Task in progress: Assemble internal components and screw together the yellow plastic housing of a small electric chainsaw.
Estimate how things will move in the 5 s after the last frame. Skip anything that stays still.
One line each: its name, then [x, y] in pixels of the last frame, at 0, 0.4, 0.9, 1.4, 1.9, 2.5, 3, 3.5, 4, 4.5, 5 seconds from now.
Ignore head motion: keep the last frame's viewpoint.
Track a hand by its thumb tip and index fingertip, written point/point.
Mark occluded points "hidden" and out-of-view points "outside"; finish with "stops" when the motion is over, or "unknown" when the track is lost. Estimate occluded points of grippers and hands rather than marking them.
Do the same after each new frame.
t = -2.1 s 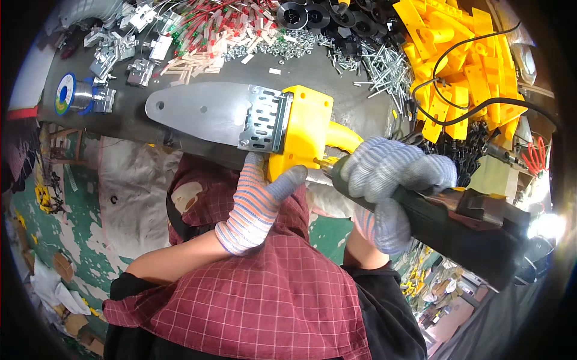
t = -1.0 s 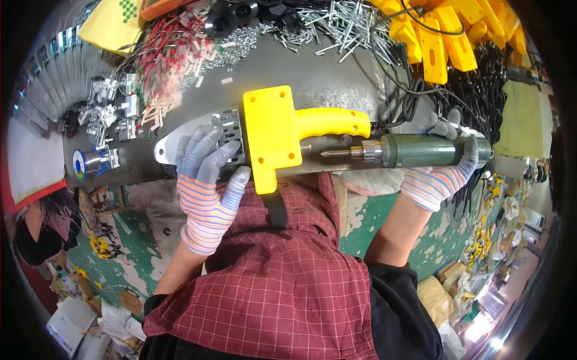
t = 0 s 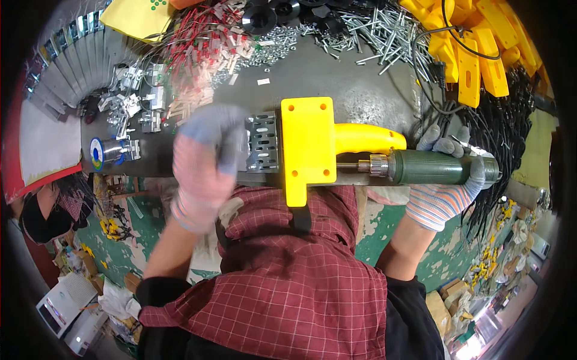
yellow power tool with metal blade and cord: [308, 140] [308, 140] [308, 140] [308, 141] [307, 142] [304, 143] [296, 140] [295, 142] [298, 143] [298, 143] [303, 142]
green electric screwdriver: [424, 167] [426, 166] [425, 165] [423, 167] [422, 170] [419, 171] [430, 130] [414, 118] [418, 120] stops
left hand: [248, 133]/[248, 118] [250, 74]/[262, 63] [258, 175]/[252, 170] [268, 175]/[260, 173] [267, 173]/[261, 167] [270, 174]/[267, 166] [252, 133]/[252, 117] [255, 130]/[254, 118] [257, 70]/[268, 57] [252, 72]/[258, 60] [249, 129]/[245, 120]
right hand: [481, 162]/[464, 135] [482, 159]/[462, 126] [479, 159]/[460, 130] [477, 164]/[460, 141] [476, 171]/[462, 148] [476, 171]/[461, 141] [490, 133]/[474, 103] [469, 105]/[456, 91] [472, 107]/[454, 86] stops

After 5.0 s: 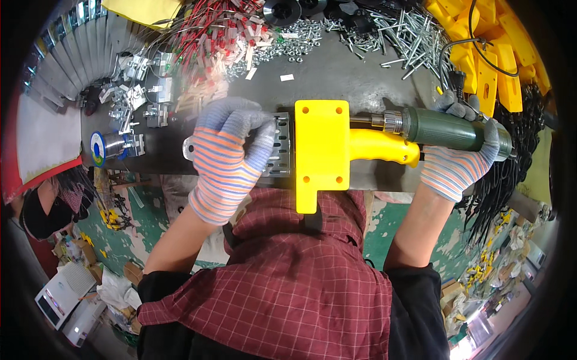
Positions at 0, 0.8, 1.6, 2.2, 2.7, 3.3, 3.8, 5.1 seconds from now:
yellow power tool with metal blade and cord: [322, 145] [324, 149] [324, 147] [323, 148] [322, 149] [323, 152] [325, 152] [191, 153]
green electric screwdriver: [439, 129] [439, 136] [438, 137] [438, 137] [437, 139] [439, 141] [440, 142] [466, 106]
left hand: [267, 129]/[264, 120] [271, 132]/[269, 120] [270, 130]/[273, 115] [273, 128]/[268, 120] [271, 133]/[268, 124] [273, 134]/[272, 122] [275, 135]/[278, 122] [184, 198]/[149, 152]
right hand: [493, 125]/[476, 103] [494, 140]/[479, 115] [494, 142]/[479, 109] [493, 140]/[478, 109] [493, 143]/[479, 117] [494, 147]/[479, 119] [493, 146]/[480, 119] [444, 109]/[457, 85]

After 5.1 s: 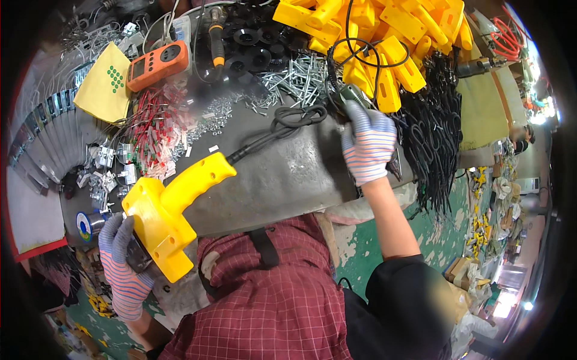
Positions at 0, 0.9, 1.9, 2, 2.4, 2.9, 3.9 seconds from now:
yellow power tool with metal blade and cord: [160, 219] [195, 206] [180, 191] [180, 190] [176, 190] [173, 190] [173, 205]
green electric screwdriver: [359, 112] hidden hidden hidden hidden [357, 124] [357, 124]
left hand: [161, 256]/[129, 219] [173, 240]/[172, 216] [152, 218]/[156, 203] [152, 217]/[157, 202] [146, 214]/[155, 197] [142, 215]/[157, 191] [208, 233]/[153, 215]
right hand: [350, 123]/[350, 100] [174, 26]/[169, 12] [166, 39]/[173, 20] [168, 38]/[173, 21] [170, 38]/[178, 20] [206, 106]/[201, 85] [237, 198]/[231, 173]

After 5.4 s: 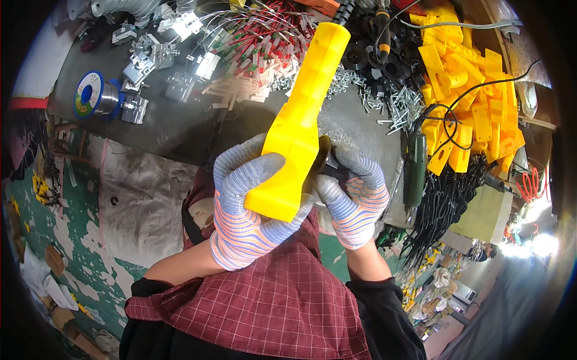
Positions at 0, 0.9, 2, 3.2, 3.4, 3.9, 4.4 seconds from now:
yellow power tool with metal blade and cord: [290, 157] [275, 146] [252, 127] [239, 121] stops
black round dial knob: [322, 159] [307, 148] [256, 132] [243, 137] stops
yellow sheet of green stickers: hidden hidden hidden outside [127, 6] [159, 10] outside
small green round sticker: hidden hidden hidden hidden hidden [199, 17] [246, 70]
left hand: [309, 201]/[286, 156] [289, 188]/[257, 141] [211, 149]/[194, 114] [64, 83]/[108, 15] [104, 96]/[127, 19] [172, 91]/[158, 45] [159, 31]/[154, 2]
right hand: [316, 186]/[336, 156] [302, 176]/[317, 145] outside [211, 34]/outside [185, 64]/outside [210, 68]/[218, 33] [274, 54]/[277, 41]

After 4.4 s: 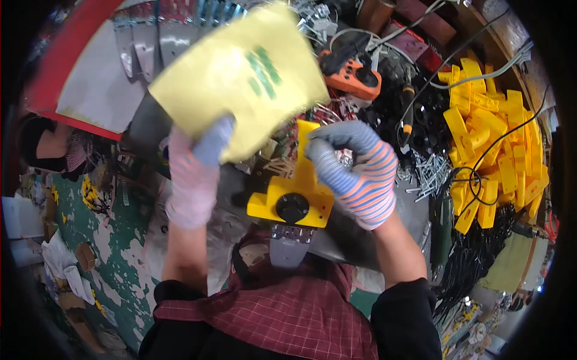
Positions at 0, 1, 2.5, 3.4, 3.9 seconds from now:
yellow power tool with metal blade and cord: [298, 200] [301, 194] [293, 204] [296, 201] [279, 291]
black round dial knob: [292, 208] [290, 209] [279, 212] [285, 209] hidden
small green round sticker: [294, 169] [326, 195] [312, 197] [317, 195] [299, 318]
left hand: [232, 127]/[224, 97] [272, 223]/[259, 197] [232, 204]/[237, 198] [231, 198]/[241, 192] [40, 222]/[151, 87]
right hand: [312, 157]/[315, 145] [371, 171]/[353, 157] [364, 64]/[368, 49] [374, 58]/[371, 42] outside

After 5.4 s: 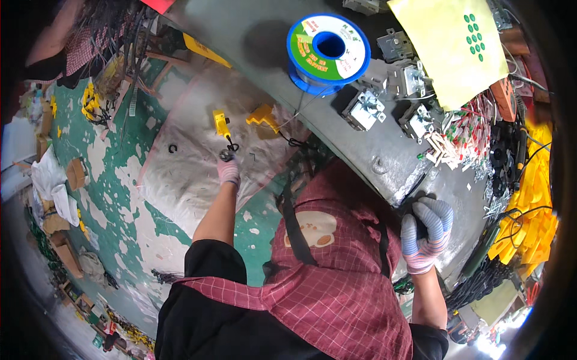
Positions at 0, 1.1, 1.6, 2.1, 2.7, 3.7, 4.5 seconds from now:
yellow power tool with metal blade and cord: [221, 121] [239, 123] [237, 137] [267, 147] hidden hidden hidden
gray metal blade plate with wires: hidden hidden hidden hidden hidden [541, 199] [434, 219]
left hand: [232, 150]/[227, 152] [271, 161]/[269, 158] [294, 168]/[288, 166] [263, 173]/[263, 169] [499, 26]/[491, 5] unknown
right hand: [408, 218]/[417, 208] [405, 217]/[414, 205] [408, 218]/[415, 209] [480, 335]/[485, 330] [480, 348]/[479, 354] [536, 177]/[534, 166] [537, 135]/[538, 130]

